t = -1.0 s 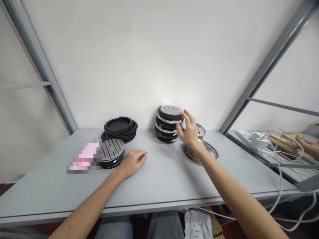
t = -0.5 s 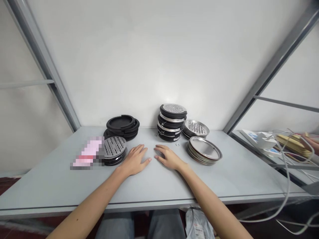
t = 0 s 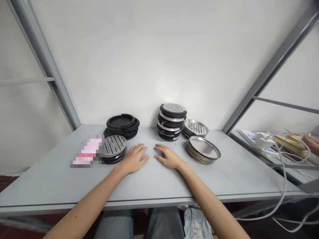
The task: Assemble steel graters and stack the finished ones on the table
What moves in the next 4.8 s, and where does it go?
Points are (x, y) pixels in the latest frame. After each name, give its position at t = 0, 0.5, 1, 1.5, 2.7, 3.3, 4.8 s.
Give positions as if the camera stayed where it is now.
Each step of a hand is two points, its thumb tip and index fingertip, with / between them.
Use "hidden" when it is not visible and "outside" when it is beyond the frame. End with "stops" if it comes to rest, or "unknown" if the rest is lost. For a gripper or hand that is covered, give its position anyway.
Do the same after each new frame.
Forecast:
round steel base tray: (204, 147) (204, 147) (204, 147) (206, 148) (156, 149) stops
left hand: (149, 157)/(148, 148) (149, 157)/(147, 148) (148, 157)/(148, 148) (148, 157)/(147, 148) (144, 149)/(147, 142) (146, 153)/(148, 152) (145, 154)/(148, 154)
right hand: (155, 157)/(154, 148) (156, 156)/(154, 148) (159, 154)/(156, 150) (187, 139)/(187, 135) (160, 159)/(154, 163) (165, 149)/(161, 148) (194, 132)/(193, 131)

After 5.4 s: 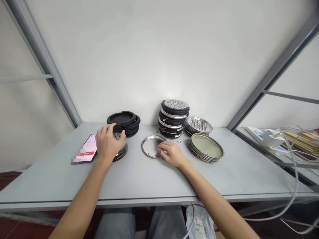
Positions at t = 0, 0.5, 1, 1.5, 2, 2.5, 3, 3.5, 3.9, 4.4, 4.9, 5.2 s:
round steel base tray: (154, 146) (154, 147) (156, 147) (157, 157) (155, 147) (156, 151) (156, 156) (156, 159) (156, 160) (156, 155) stops
flat perforated steel disc: (118, 138) (119, 139) (141, 144) (158, 140) (167, 132) (164, 136) (164, 135) (158, 142) (157, 147) (156, 152) stops
left hand: (124, 133)/(118, 126) (127, 141)/(118, 131) (147, 152)/(146, 132) (154, 156)/(150, 135) (148, 157)/(150, 154) (149, 159)/(150, 158) (149, 160)/(150, 147) (151, 170)/(148, 138) (150, 169)/(148, 141) (150, 167)/(149, 142) (150, 167)/(148, 144) (151, 167)/(148, 147)
right hand: (161, 150)/(157, 150) (162, 147)/(160, 149) (162, 147)/(158, 148) (170, 138)/(168, 144) (178, 135)/(173, 137) (173, 137)/(169, 139) (175, 135)/(171, 133) (168, 140)/(165, 140) (167, 142)/(162, 140) (166, 148)/(160, 143) (160, 154)/(158, 148) (162, 149)/(159, 148)

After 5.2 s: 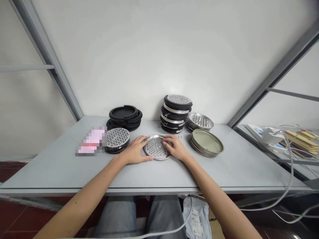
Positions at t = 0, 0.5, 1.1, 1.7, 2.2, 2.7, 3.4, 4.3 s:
left hand: (153, 159)/(150, 141) (153, 162)/(153, 142) (153, 162)/(153, 141) (153, 162)/(153, 142) (153, 162)/(153, 142) (153, 162)/(153, 142) (154, 161)/(153, 142) (154, 166)/(151, 148)
right hand: (164, 143)/(161, 142) (166, 142)/(166, 144) (167, 143)/(167, 144) (169, 142)/(168, 144) (168, 143)/(168, 145) (169, 143)/(168, 145) (170, 142)/(169, 144) (168, 145)/(168, 147)

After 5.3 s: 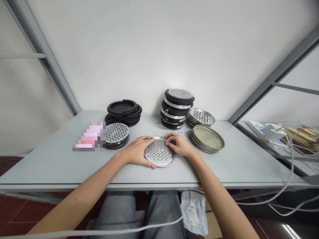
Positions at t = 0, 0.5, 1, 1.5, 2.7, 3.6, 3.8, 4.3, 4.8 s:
round steel base tray: (159, 153) (159, 150) (159, 151) (159, 152) (159, 153) (159, 153) (159, 153) (159, 151) (158, 142)
flat perforated steel disc: (159, 151) (158, 149) (158, 150) (158, 151) (159, 151) (158, 151) (158, 152) (159, 149) (158, 140)
left hand: (153, 169)/(157, 139) (156, 165)/(157, 137) (155, 167)/(158, 138) (155, 167)/(158, 138) (155, 167)/(157, 138) (154, 167)/(157, 137) (154, 167)/(157, 136) (155, 166)/(157, 136) (153, 150)/(153, 132)
right hand: (167, 143)/(166, 146) (162, 143)/(160, 135) (159, 146)/(158, 135) (158, 145)/(157, 137) (159, 147)/(159, 130) (159, 147)/(157, 136) (158, 147)/(157, 138) (164, 138)/(163, 130) (166, 135)/(165, 130)

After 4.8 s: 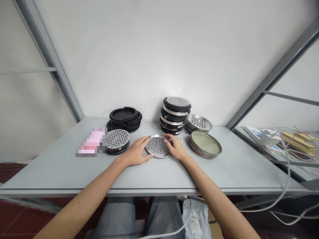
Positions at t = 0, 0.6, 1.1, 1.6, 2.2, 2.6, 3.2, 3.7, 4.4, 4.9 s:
rimmed perforated steel grater lid: (199, 122) (199, 122) (199, 122) (199, 122) (199, 122) (197, 121) (196, 121) (209, 117) (162, 141) (157, 132)
left hand: (152, 156)/(153, 138) (153, 156)/(151, 139) (150, 149)/(151, 138) (144, 145)/(148, 137) stops
right hand: (165, 140)/(164, 136) (166, 141)/(164, 140) (166, 142)/(164, 140) (167, 142)/(164, 143) (171, 139)/(169, 139) (197, 125)/(195, 124) (198, 123)/(196, 124) (219, 118)/(217, 118) (180, 131)/(178, 132) (173, 127)/(170, 127)

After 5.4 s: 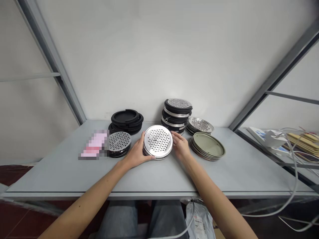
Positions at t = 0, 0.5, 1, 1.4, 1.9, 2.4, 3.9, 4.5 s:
round steel base tray: (159, 158) hidden hidden hidden hidden hidden (159, 141) hidden
rimmed perforated steel grater lid: (158, 141) (158, 145) (156, 147) (156, 146) (155, 147) (156, 142) (159, 137) (160, 139)
left hand: (155, 158)/(145, 130) (155, 159)/(148, 137) (154, 160)/(148, 140) (155, 160)/(147, 136) (154, 161)/(150, 140) (152, 149)/(150, 139) (146, 141)/(146, 134) (150, 147)/(153, 138)
right hand: (171, 135)/(171, 133) (168, 138)/(166, 137) (164, 143)/(163, 140) (163, 144)/(162, 139) (161, 145)/(160, 139) (165, 143)/(161, 138) (164, 143)/(164, 138) (170, 139)/(167, 135)

